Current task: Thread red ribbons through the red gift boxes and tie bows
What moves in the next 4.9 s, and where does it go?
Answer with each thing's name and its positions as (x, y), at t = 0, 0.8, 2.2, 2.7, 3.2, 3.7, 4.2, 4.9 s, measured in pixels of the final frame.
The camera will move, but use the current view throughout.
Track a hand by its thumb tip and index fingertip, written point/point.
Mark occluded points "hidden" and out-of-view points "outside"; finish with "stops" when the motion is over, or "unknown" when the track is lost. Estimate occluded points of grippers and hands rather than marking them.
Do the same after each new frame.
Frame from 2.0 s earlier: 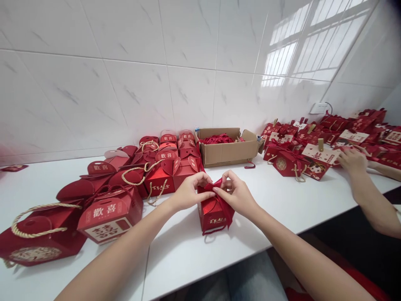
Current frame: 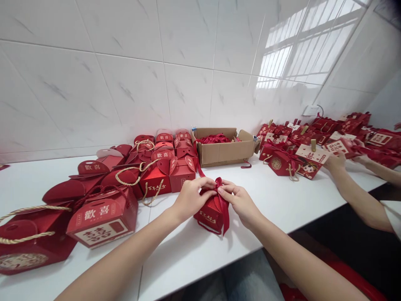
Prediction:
right hand: (217, 189)/(214, 194) (225, 192)/(222, 192) (223, 192)/(212, 182) (222, 191)/(214, 191) (222, 192)/(214, 197) (224, 193)/(217, 195) (223, 192)/(218, 195) (225, 193)/(217, 198)

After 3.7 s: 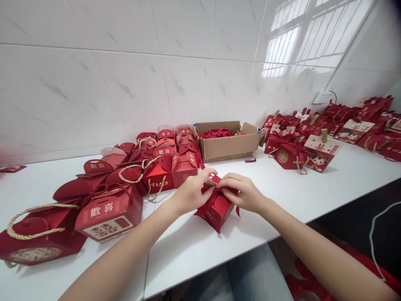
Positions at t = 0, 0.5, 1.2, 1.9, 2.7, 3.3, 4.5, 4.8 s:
left hand: (213, 188)/(218, 177) (213, 187)/(216, 188) (214, 187)/(215, 190) (212, 186)/(211, 184) (210, 181)/(211, 182) (216, 185)/(213, 186) stops
right hand: (226, 188)/(218, 190) (225, 188)/(219, 191) (227, 189)/(218, 194) (228, 190)/(222, 190) (233, 192)/(216, 195) (229, 189)/(228, 188) (217, 187)/(233, 193) (217, 187)/(235, 193)

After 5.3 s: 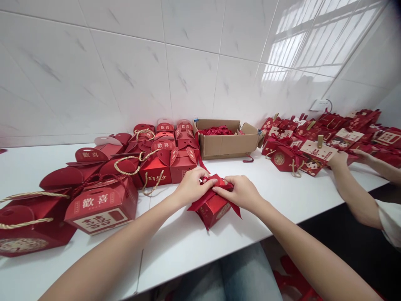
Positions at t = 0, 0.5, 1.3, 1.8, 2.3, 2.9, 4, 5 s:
red gift box with gold emblem and red cord handle: (212, 203) (213, 205) (213, 209) (214, 208) (215, 208) (219, 205) (283, 162) (283, 162)
red satin ribbon: (215, 186) (221, 185) (221, 187) (221, 189) (222, 189) (288, 152) stops
red gift box with rounded lettered flaps: (183, 165) (183, 165) (183, 165) (183, 165) (183, 165) (183, 165) (183, 165) (223, 174)
left hand: (217, 180)/(209, 185) (221, 183)/(206, 187) (223, 184)/(201, 187) (223, 186)/(201, 189) (223, 186)/(200, 188) (207, 170)/(211, 178) (223, 218)/(228, 219) (213, 192)/(206, 163)
right hand: (215, 188)/(232, 192) (224, 179)/(235, 191) (224, 181)/(236, 191) (227, 179)/(236, 192) (227, 180)/(237, 193) (233, 221)/(249, 183) (248, 202)/(249, 192) unknown

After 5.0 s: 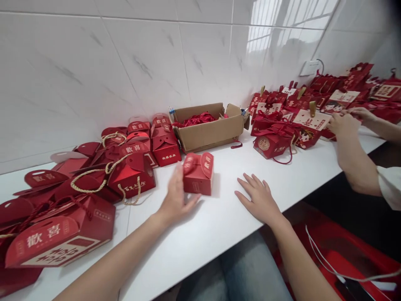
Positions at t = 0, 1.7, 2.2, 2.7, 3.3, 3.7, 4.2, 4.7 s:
red gift box with rounded lettered flaps: (198, 174) (189, 184) (192, 170) (190, 169) (190, 169) (189, 169) stops
red satin ribbon: hidden hidden (228, 147) (217, 155) (217, 159) (217, 157) (212, 159) (203, 160)
left hand: (196, 192)/(181, 162) (166, 163)/(168, 151) (196, 175)/(191, 155) (188, 161)/(184, 164) (182, 163)/(182, 163) (189, 158)/(186, 161) (189, 154)/(184, 162) (179, 129)/(180, 136)

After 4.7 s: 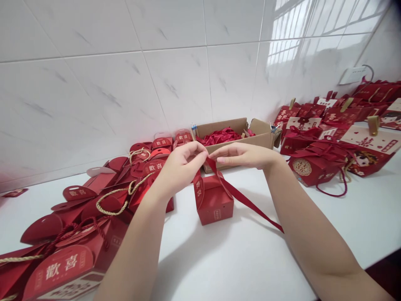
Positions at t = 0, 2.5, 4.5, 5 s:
red satin ribbon: (236, 192) (223, 177) (218, 186) (221, 183)
left hand: (208, 154)/(208, 162) (193, 192)/(190, 182) (196, 192)/(194, 180) (190, 186)/(191, 185)
right hand: (218, 164)/(207, 162) (206, 167)/(216, 175) (202, 178)/(207, 184) (209, 176)/(213, 182)

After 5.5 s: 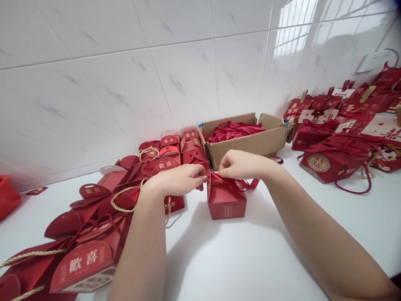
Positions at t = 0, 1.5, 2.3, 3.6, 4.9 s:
red satin ribbon: (236, 181) (216, 177) (218, 178) (226, 199) (243, 214)
left hand: (209, 178)/(202, 186) (132, 125)/(128, 120) (108, 120)/(102, 127) (168, 100)/(156, 107) (207, 121)/(194, 75)

